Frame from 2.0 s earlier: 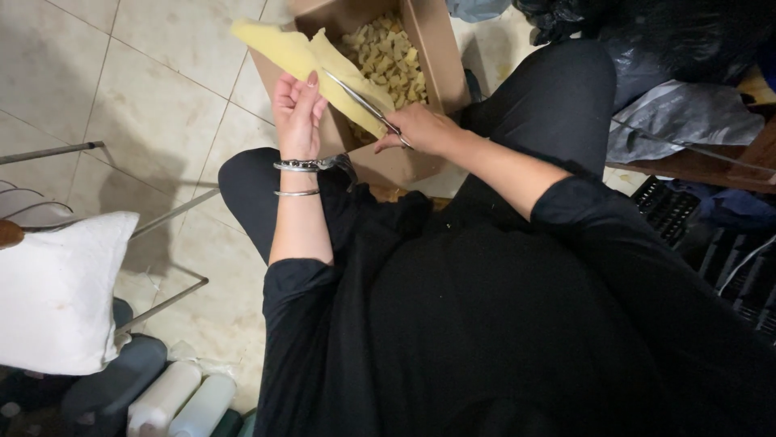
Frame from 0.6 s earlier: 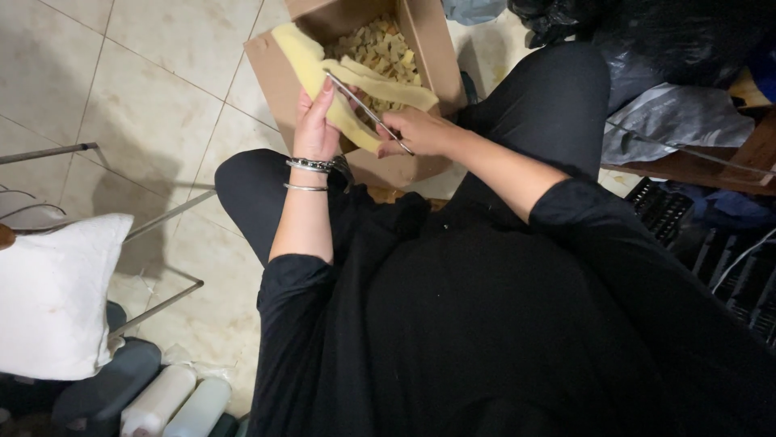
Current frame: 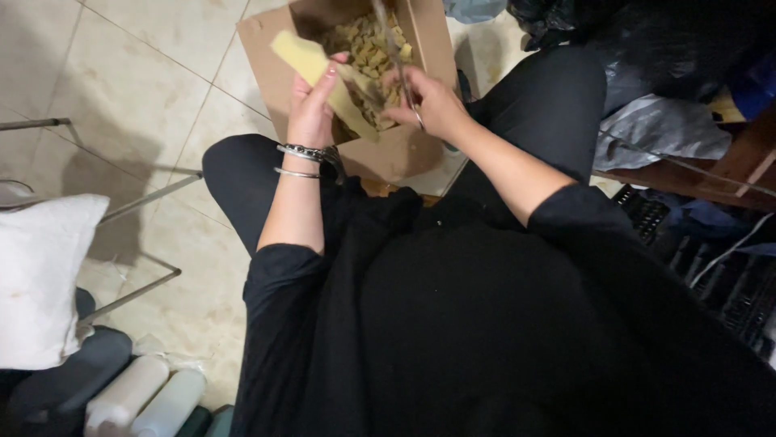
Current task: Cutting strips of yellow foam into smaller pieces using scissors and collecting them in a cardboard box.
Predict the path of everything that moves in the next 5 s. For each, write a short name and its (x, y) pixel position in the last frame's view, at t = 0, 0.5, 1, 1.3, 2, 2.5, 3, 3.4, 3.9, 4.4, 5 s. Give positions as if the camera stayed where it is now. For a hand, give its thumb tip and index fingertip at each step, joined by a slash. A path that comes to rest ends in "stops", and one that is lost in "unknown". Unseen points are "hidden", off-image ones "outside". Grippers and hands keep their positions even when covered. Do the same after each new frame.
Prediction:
metal scissors: (398, 67) (402, 72) (438, 49) (432, 51) (384, 91) (383, 97) (385, 99) (379, 99) (385, 105) (384, 107) (386, 98)
large yellow foam piece: (318, 73) (331, 75) (361, 85) (334, 82) (307, 88) (296, 84) (317, 93) (306, 88) (306, 86) (319, 97) (314, 87)
narrow yellow foam strip: (366, 85) (366, 85) (398, 76) (380, 73) (335, 63) (329, 69) (346, 72) (337, 74) (337, 72) (349, 82) (345, 75)
left hand: (332, 73)/(325, 50) (348, 86)/(335, 59) (392, 113)/(372, 92) (353, 105)/(337, 77) (293, 101)/(293, 94) (277, 101)/(282, 92) (320, 109)/(314, 100) (300, 104)/(296, 93) (300, 104)/(299, 90) (324, 108)/(318, 100) (314, 100)/(310, 88)
right hand: (381, 116)/(386, 81) (386, 92)/(416, 94) (410, 56)/(415, 58) (406, 58)/(408, 59) (382, 121)/(396, 117) (389, 128)/(397, 128) (379, 129)/(395, 124) (378, 128)/(396, 130) (385, 133)/(395, 126) (378, 137)/(395, 130) (385, 127)/(397, 126)

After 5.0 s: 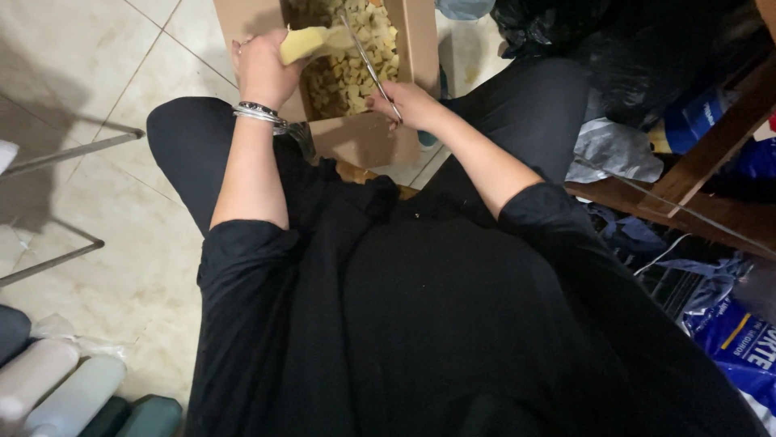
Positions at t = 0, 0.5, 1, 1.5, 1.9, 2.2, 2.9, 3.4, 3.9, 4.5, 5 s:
large yellow foam piece: (302, 44) (312, 51) (304, 38) (311, 42) (307, 39) (319, 45) (324, 46) (302, 43) (288, 40) (292, 41) (312, 49)
narrow yellow foam strip: (338, 39) (343, 43) (336, 35) (335, 49) (335, 45) (343, 53) (340, 49) (338, 46) (331, 38) (335, 50) (341, 59)
left hand: (299, 58)/(297, 44) (318, 63)/(314, 46) (306, 55)/(301, 39) (320, 62)/(313, 48) (319, 61)/(314, 43) (330, 68)/(325, 45) (339, 71)/(332, 50) (331, 69)/(313, 42) (319, 56)/(305, 40) (320, 60)/(316, 43) (338, 73)/(336, 54)
right hand: (368, 104)/(379, 106) (370, 105)/(384, 107) (373, 112)/(379, 113) (370, 108)/(385, 112) (365, 121)/(382, 117) (370, 111)/(381, 110) (360, 118)/(380, 115) (368, 98)/(381, 108) (366, 113)/(375, 117) (367, 106)/(378, 113) (364, 117)/(375, 115)

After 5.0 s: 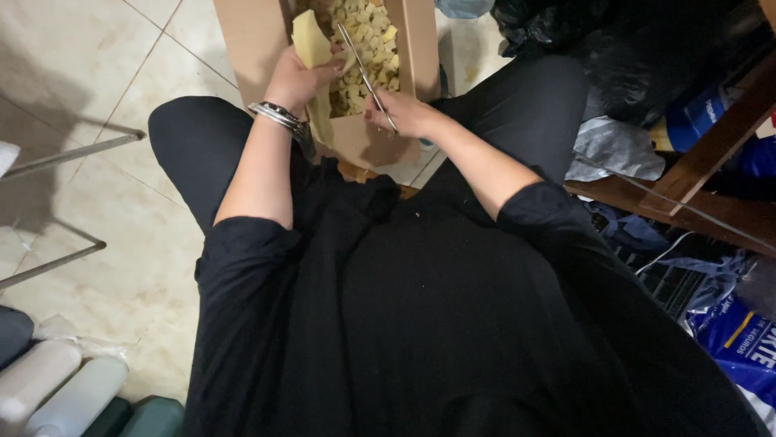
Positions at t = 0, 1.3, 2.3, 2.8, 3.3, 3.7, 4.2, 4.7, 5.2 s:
metal scissors: (369, 83) (370, 82) (373, 73) (400, 58) (380, 75) (367, 109) (357, 96) (357, 94) (368, 103)
large yellow foam piece: (312, 49) (292, 39) (304, 45) (356, 44) (317, 34) (311, 36) (304, 31) (301, 27) (326, 37)
narrow yellow foam strip: (341, 58) (330, 39) hidden hidden hidden hidden hidden hidden hidden
left hand: (337, 72)/(336, 53) (320, 55)/(314, 39) (331, 46)/(320, 33) (359, 72)/(353, 47) (311, 37)/(302, 17) (301, 33)/(290, 8) (293, 26)/(285, 11) (291, 24)/(287, 13) (324, 47)/(322, 34)
right hand: (364, 116)/(376, 114) (366, 114)/(374, 114) (361, 105)/(371, 103) (375, 87)/(376, 76) (375, 107)/(380, 104) (362, 143)/(371, 122) (356, 135)/(376, 121) (357, 134)/(379, 124) (363, 132)/(372, 117)

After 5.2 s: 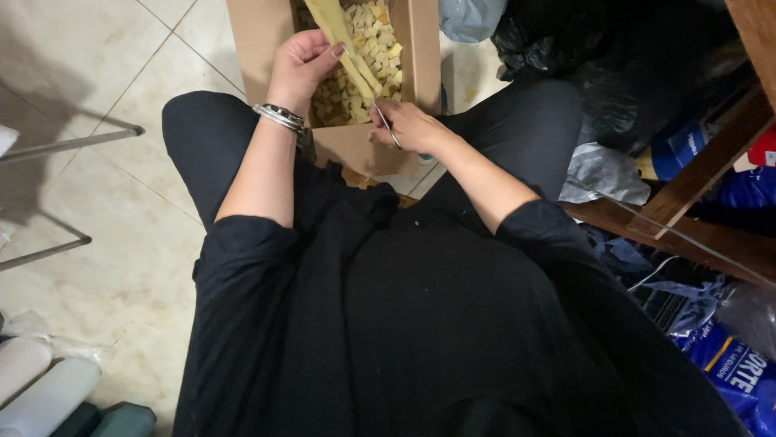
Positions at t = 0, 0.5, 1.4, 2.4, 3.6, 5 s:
metal scissors: (377, 108) (375, 100) (374, 85) (375, 90) (372, 99) (373, 98)
large yellow foam piece: (342, 41) (339, 42) (348, 43) (346, 40) (348, 59) (362, 88)
left hand: (339, 51)/(338, 37) (325, 39)/(322, 22) (349, 62)/(336, 27) (343, 61)/(341, 34) (337, 56)/(335, 34) (349, 63)/(346, 64)

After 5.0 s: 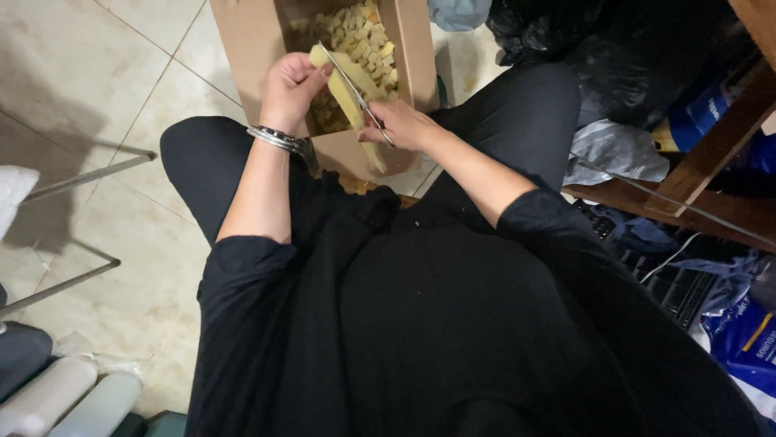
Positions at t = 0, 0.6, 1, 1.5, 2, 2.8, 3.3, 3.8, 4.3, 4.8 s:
metal scissors: (359, 98) (353, 97) (355, 93) (360, 95) (415, 58) (380, 84) (385, 75) (383, 66) (379, 72) (374, 84)
large yellow foam piece: (346, 90) (345, 104) (340, 100) (331, 92) (298, 65) (242, 54) (243, 65) (233, 62) stops
left hand: (329, 67)/(326, 68) (357, 85)/(353, 70) (348, 82)/(347, 58) (344, 93)/(344, 63) (316, 56)/(307, 38) (236, 27)/(243, 40) (246, 44)/(252, 45) (233, 36)/(228, 38) (227, 34)/(223, 37) (236, 34)/(232, 35)
right hand: (359, 139)/(375, 127) (356, 136)/(370, 135) (358, 129)/(370, 132) (391, 126)/(375, 145) (383, 80)/(397, 28) (373, 109)/(380, 114) (374, 99)/(377, 104) (374, 91)/(385, 102) (367, 97)/(378, 109) (367, 110)/(373, 115)

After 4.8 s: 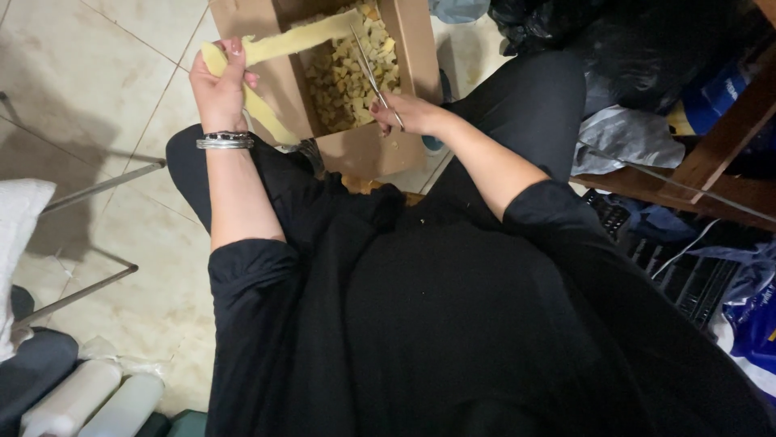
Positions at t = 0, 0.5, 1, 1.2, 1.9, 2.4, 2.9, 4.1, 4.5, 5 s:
large yellow foam piece: (240, 67) (250, 68) (247, 67) (248, 67) (255, 68) (268, 68) (268, 67) (285, 69) stops
left hand: (239, 43)/(235, 45) (249, 48)/(242, 52) (244, 45)/(239, 49) (244, 46)/(239, 50) (259, 50)/(253, 53) (275, 52)/(273, 55) (274, 53)/(269, 54) (303, 59)/(296, 66) stops

